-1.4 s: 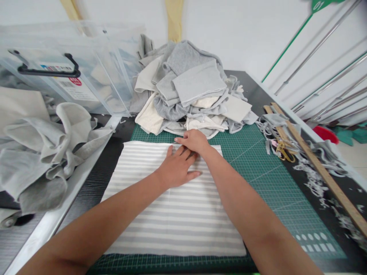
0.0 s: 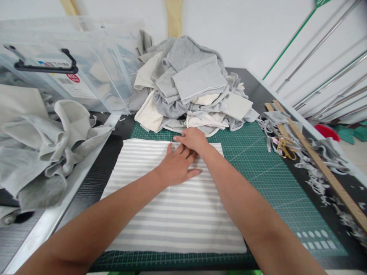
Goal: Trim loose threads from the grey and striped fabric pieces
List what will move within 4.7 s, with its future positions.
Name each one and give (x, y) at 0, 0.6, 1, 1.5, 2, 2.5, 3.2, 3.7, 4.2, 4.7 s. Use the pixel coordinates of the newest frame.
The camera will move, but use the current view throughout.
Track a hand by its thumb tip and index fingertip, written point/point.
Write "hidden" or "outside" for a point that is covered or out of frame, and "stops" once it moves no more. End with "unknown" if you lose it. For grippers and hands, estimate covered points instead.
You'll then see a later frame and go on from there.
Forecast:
grey and white striped fabric piece: (172, 191) (172, 191) (172, 191) (172, 191) (172, 191) (172, 191) (172, 191) (172, 191) (175, 192) (196, 200)
small thread snips: (179, 142) (180, 141) (180, 141) (179, 141) (178, 142) (178, 142) (178, 142) (178, 142) (183, 143) (205, 144)
left hand: (200, 171)/(198, 154) (200, 171)/(199, 153) (196, 172)/(199, 154) (196, 172)/(199, 153) (196, 172)/(199, 154) (197, 172)/(198, 154) (197, 172)/(198, 154) (197, 172)/(197, 155) (200, 172)/(199, 157) (222, 177)/(218, 159)
right hand: (174, 137)/(183, 140) (176, 136)/(186, 142) (176, 136)/(186, 142) (175, 137)/(185, 142) (173, 137)/(182, 141) (173, 137)/(182, 141) (173, 137)/(182, 141) (173, 137)/(182, 141) (177, 138)/(186, 142) (200, 140)/(206, 145)

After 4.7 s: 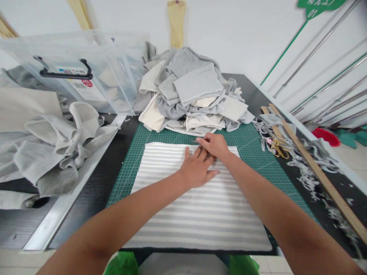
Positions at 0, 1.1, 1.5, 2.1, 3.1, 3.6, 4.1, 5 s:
small thread snips: (203, 143) (199, 143) (199, 144) (198, 145) stops
left hand: (217, 172)/(215, 156) (203, 171)/(204, 157) (203, 171)/(204, 157) (202, 172)/(204, 157) (203, 171)/(204, 158) (203, 172)/(204, 157) (203, 171)/(204, 157) (203, 171)/(201, 155)
right hand: (198, 138)/(204, 144) (194, 139)/(205, 147) (194, 140)/(205, 147) stops

